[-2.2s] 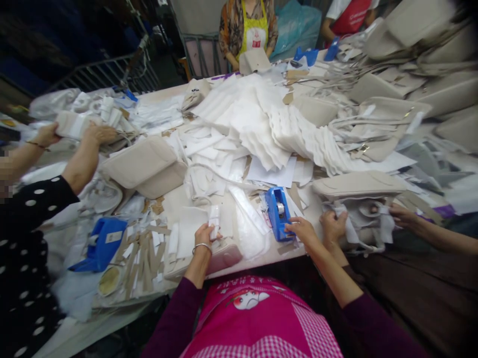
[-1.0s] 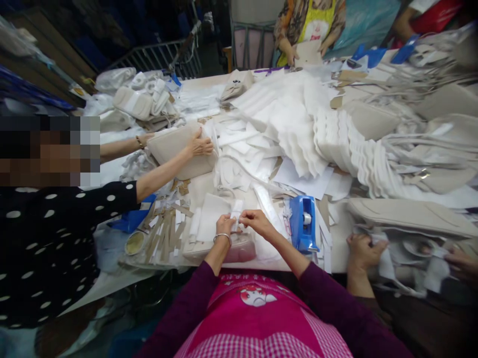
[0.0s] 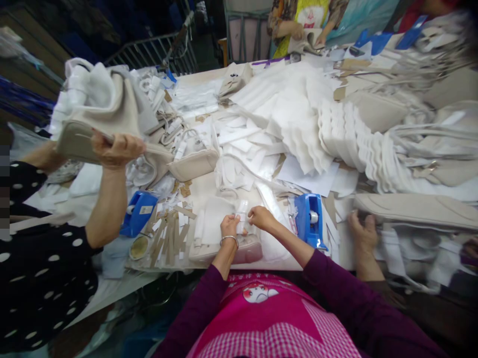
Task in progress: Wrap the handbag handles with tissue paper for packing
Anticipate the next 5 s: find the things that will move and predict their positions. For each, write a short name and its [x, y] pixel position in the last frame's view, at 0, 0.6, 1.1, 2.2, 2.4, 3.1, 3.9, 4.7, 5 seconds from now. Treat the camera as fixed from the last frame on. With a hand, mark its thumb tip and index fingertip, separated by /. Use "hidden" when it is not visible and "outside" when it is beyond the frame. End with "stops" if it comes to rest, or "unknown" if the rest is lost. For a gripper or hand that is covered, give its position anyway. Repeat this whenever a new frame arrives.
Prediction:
left hand: [241, 215]/[236, 218] [240, 214]/[240, 215] [239, 216]/[237, 218] [238, 215]/[238, 209] [238, 214]/[236, 207] [237, 228]/[235, 221] [194, 221]/[197, 217] [204, 224]/[208, 221] [199, 216]/[201, 211]
right hand: [250, 223]/[249, 220] [245, 215]/[244, 208] [236, 217]/[237, 213] [241, 215]/[238, 208] [241, 216]/[241, 206] [254, 223]/[249, 214] unknown

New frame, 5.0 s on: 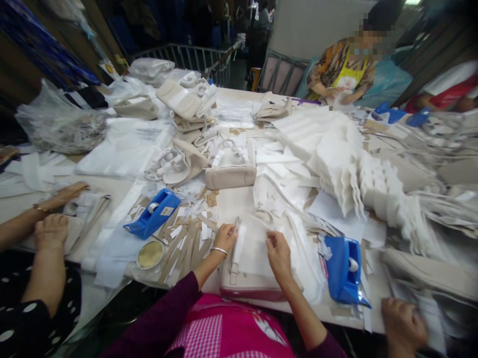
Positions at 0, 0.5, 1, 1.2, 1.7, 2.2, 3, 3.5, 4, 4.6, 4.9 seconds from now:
long white tissue strip: hidden hidden [279, 187] [283, 180] [290, 147] [304, 149] [272, 263] [272, 269] [265, 282] [260, 258] [285, 251]
left hand: [236, 234]/[238, 228] [242, 224]/[238, 227] [241, 224]/[238, 225] [243, 217]/[243, 214] [263, 204]/[263, 200] [259, 199]/[251, 196] [288, 253]/[287, 246] [286, 252]/[285, 244] [260, 231]/[265, 222] [263, 234]/[264, 227] [273, 203]/[279, 203]
right hand: [268, 242]/[266, 234] [257, 221]/[250, 219] [292, 200]/[290, 196] [299, 191]/[297, 184] [326, 141]/[326, 148] [346, 140]/[333, 147] [301, 259]/[297, 248] [308, 258]/[303, 252] [261, 286]/[250, 280] [257, 281]/[257, 259] [285, 257]/[276, 256]

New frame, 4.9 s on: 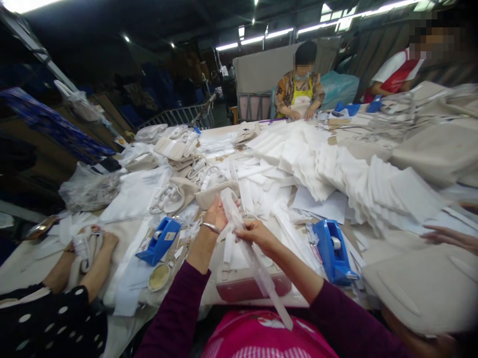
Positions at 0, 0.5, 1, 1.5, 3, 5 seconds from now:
long white tissue strip: [240, 231] [239, 209] [236, 212] [240, 215] [239, 220] [236, 241]
left hand: [225, 199]/[234, 199] [250, 228]/[249, 228] [243, 224]/[243, 222] [243, 228]/[243, 222] [242, 225]/[245, 222] [236, 225]/[244, 233]
right hand: [236, 232]/[235, 236] [238, 205]/[237, 206] [251, 227]/[249, 230] [247, 229]/[241, 230] [240, 240]/[241, 240] [237, 250]/[238, 248]

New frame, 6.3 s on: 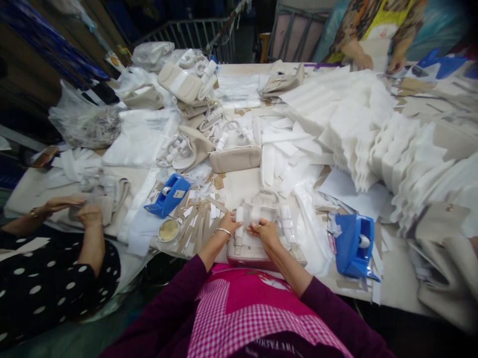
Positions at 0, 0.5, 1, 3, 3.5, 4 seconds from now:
short beige strip: hidden hidden hidden [213, 208] [204, 213] [209, 209]
right hand: [250, 224]/[252, 223] [249, 226]/[249, 223] [257, 217]/[257, 210] [220, 205]/[217, 207] [211, 218]/[206, 213] [219, 201]/[218, 201]

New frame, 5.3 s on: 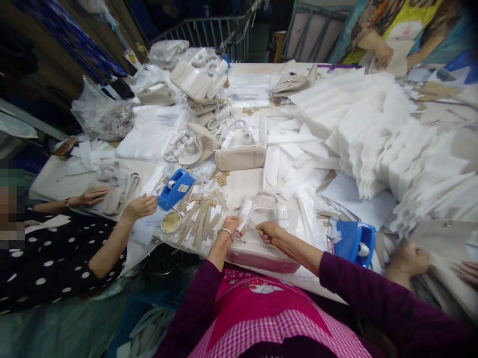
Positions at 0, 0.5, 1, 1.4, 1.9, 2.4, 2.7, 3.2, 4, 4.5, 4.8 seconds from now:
short beige strip: [252, 227] [248, 223] [248, 225] [251, 220] [245, 217] [239, 216] hidden hidden hidden hidden hidden
left hand: [246, 216]/[242, 219] [246, 217]/[246, 225] [245, 216]/[247, 221] [246, 217]/[245, 223] [247, 219]/[242, 222] [249, 219]/[246, 216] [247, 216]/[244, 218] [246, 217]/[244, 217] [235, 212]/[239, 213] [247, 216]/[243, 216] [251, 216]/[245, 214]
right hand: [256, 227]/[258, 228] [252, 220]/[253, 221] [251, 222]/[253, 224] [255, 224]/[255, 220] [251, 215]/[250, 219] [244, 215]/[243, 216] [244, 216]/[240, 213] [242, 216]/[240, 216] [244, 218]/[236, 219] [333, 232]/[326, 225] [410, 279]/[402, 277]

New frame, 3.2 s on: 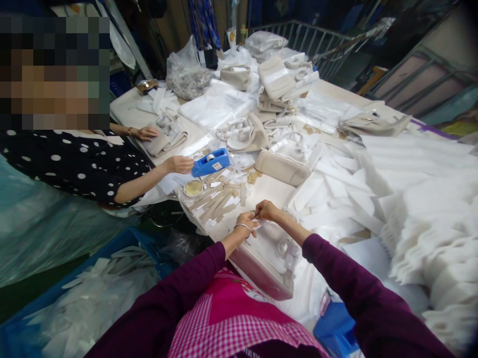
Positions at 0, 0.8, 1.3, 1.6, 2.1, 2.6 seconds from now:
long white tissue strip: [255, 218] [255, 220] [268, 219] [273, 220] [271, 220] [271, 224]
left hand: [263, 221]/[259, 221] [256, 211]/[258, 214] [266, 221]/[260, 219] [270, 224]/[264, 218] stops
right hand: [258, 219]/[257, 217] [261, 221]/[253, 217] [349, 288]/[344, 277] outside outside [321, 353]/outside

